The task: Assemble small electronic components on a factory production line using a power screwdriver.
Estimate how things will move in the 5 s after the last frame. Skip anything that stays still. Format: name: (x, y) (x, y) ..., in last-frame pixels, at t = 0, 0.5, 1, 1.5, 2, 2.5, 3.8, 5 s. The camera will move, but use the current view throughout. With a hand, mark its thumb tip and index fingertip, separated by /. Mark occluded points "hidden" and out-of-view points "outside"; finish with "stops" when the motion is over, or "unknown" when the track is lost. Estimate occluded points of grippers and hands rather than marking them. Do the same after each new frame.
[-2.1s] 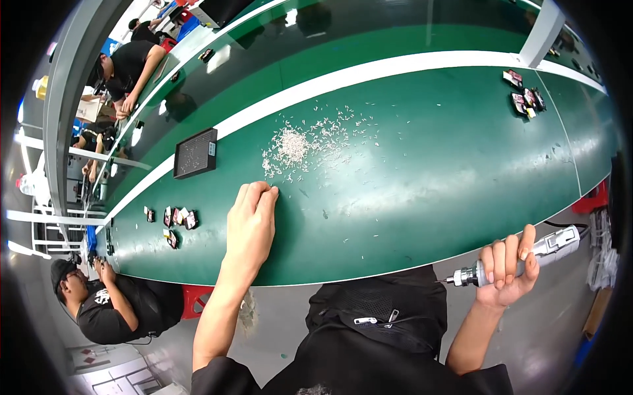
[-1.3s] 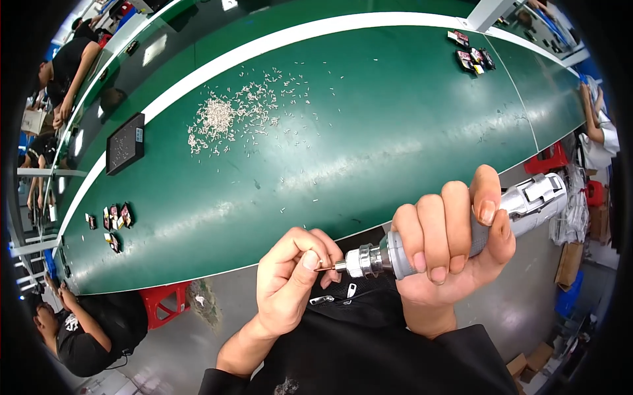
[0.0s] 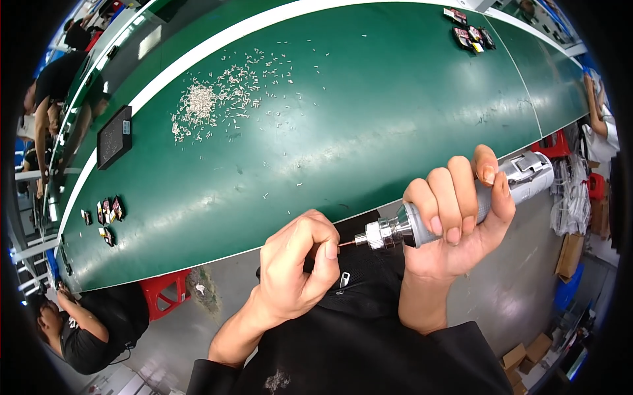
silver electric screwdriver: (457, 206) (505, 194) (509, 212) (485, 207) (444, 217) (461, 216) (512, 144) (477, 161)
small black and red circuit module: (464, 39) (464, 39) (460, 40) (382, 128) (404, 165) (417, 181) (416, 186) (122, 201)
left hand: (329, 236)/(327, 246) (392, 86)/(389, 90) (456, 49)/(455, 31) (364, 139)/(380, 113) (384, 173)/(392, 160) (388, 205)/(412, 176) (381, 210)/(403, 182) (145, 214)/(121, 192)
right hand: (503, 171)/(495, 181) (521, 180)/(517, 184) (517, 205)/(511, 207) (493, 196)/(487, 199) (434, 213)/(427, 217) (436, 214)/(427, 215) (524, 138)/(504, 140) (500, 146)/(489, 152)

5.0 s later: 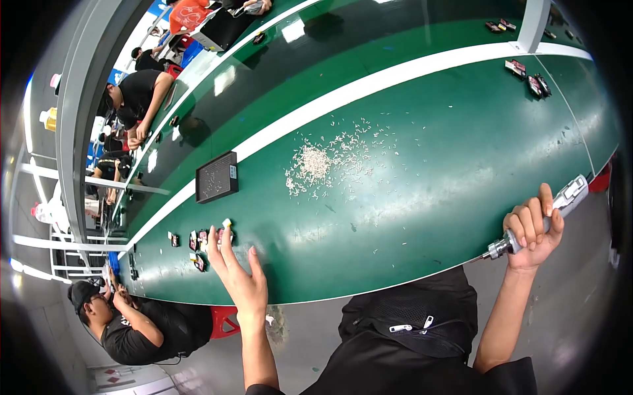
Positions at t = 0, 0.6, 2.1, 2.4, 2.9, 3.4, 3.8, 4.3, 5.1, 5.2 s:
silver electric screwdriver: (539, 221) (534, 228) (516, 264) (516, 262) (520, 252) (551, 249) (556, 253) (548, 262) (523, 262) (525, 262)
small black and red circuit module: (226, 234) (215, 217) (215, 217) hidden hidden hidden hidden hidden hidden hidden
small black and red circuit module: (515, 68) (515, 68) (515, 68) (515, 68) (515, 68) (515, 68) (518, 71) (510, 117) (480, 244) (479, 244)
left hand: (250, 250)/(230, 227) (285, 199)/(283, 194) (418, 293)/(421, 295) (422, 286)/(419, 287) (436, 282)/(438, 269) (476, 146)/(485, 129) (515, 73)/(519, 59) (506, 114)/(511, 106) (463, 255)/(477, 240) (462, 255)/(476, 240)
right hand: (557, 207)/(548, 212) (554, 211)/(547, 216) (562, 241)/(549, 242) (556, 244)/(544, 247) (557, 228)/(546, 230) (558, 237)/(552, 241) (559, 243)/(557, 245) (548, 253)/(545, 256) (518, 257)/(511, 261) (523, 258)/(515, 261)

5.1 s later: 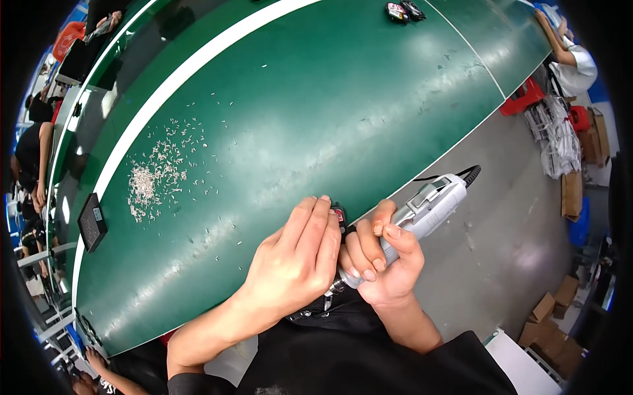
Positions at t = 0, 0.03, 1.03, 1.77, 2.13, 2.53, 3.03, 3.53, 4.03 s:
silver electric screwdriver: (405, 227) (407, 227) (433, 169) (436, 182) (463, 175) (404, 156) (418, 168) (416, 168) (355, 221)
small black and red circuit module: (338, 216) (336, 216) (339, 225) (232, 241) (191, 245) (116, 280) stops
left hand: (321, 234)/(330, 213) (321, 233)/(329, 214) (315, 248)/(323, 219) (333, 241)/(333, 211) (200, 257)/(177, 239) (142, 250)/(118, 236) (138, 213)/(134, 207) (120, 212)/(120, 207) (221, 271)/(214, 266)
right hand: (395, 222)/(385, 229) (402, 223)/(391, 229) (457, 143)/(421, 157) (408, 225)/(408, 202) (483, 163)/(473, 161) (418, 141)/(410, 148) (438, 140)/(430, 148) (437, 139)/(428, 147) (411, 171)/(387, 191)

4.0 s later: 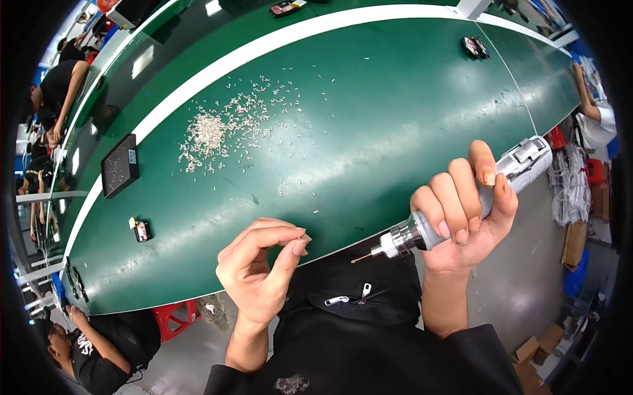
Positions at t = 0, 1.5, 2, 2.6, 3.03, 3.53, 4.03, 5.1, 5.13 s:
silver electric screwdriver: (465, 202) (474, 209) (481, 208) (481, 208) (475, 202) (469, 201) (468, 200) (459, 197) (465, 197)
left hand: (298, 239)/(296, 232) (346, 244)/(343, 254) (328, 360)/(328, 241) unknown
right hand: (505, 174)/(494, 183) (496, 186)/(485, 192) (497, 186)/(493, 193) (506, 182)/(501, 185) (501, 179)/(496, 182) (495, 177)/(490, 180) (492, 174)/(487, 177) stops

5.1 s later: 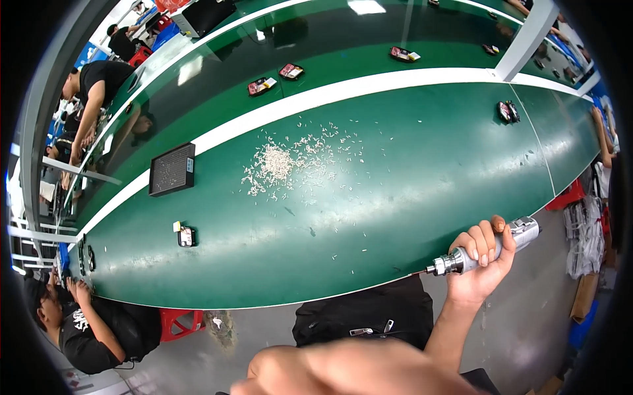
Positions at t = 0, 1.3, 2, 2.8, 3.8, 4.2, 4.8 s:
silver electric screwdriver: (487, 248) (493, 268) (474, 273) (532, 227) (530, 223) (526, 245) (510, 248)
small black and red circuit module: (261, 87) (456, 215) (454, 248) (448, 251) (448, 254) (447, 252) (178, 231)
left hand: (311, 361)/(329, 273) (422, 243)/(447, 218) (428, 258)/(444, 244) (420, 270)/(439, 248) (423, 271)/(438, 251) (420, 269)/(434, 248) (231, 206)/(225, 192)
right hand: (508, 226)/(503, 229) (500, 256)/(495, 261) (465, 265)/(461, 267) (548, 214)/(529, 217) (506, 227)/(504, 223) (519, 262)/(520, 254) (528, 242)/(521, 241)

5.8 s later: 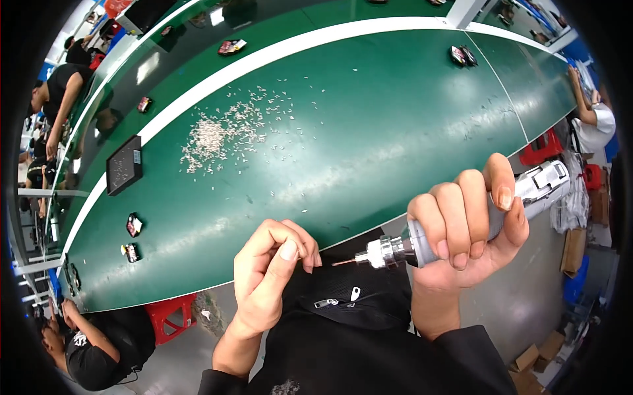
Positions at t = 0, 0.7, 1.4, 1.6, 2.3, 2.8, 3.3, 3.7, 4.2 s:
silver electric screwdriver: (470, 219) (459, 214) (456, 202) (453, 194) (475, 198) (459, 211) (434, 224) (441, 218) (452, 209)
small black and red circuit module: (144, 104) (144, 104) (144, 104) (144, 104) (136, 126) (340, 166) (381, 188) (395, 195) (395, 197)
left hand: (295, 243)/(300, 252) (332, 243)/(342, 259) (348, 236)/(344, 241) (352, 232)/(350, 227) (139, 128)/(133, 118) (325, 186)/(347, 150) (370, 195)/(386, 174) (372, 210)/(390, 188) (378, 212)/(395, 190)
right hand: (521, 201)/(506, 206) (522, 186)/(507, 189) (506, 176)/(493, 178) (496, 164)/(489, 168) (495, 175)/(488, 182) (461, 198)/(456, 202) (420, 218)/(417, 218) (415, 214)/(409, 213) (426, 212)/(422, 213)

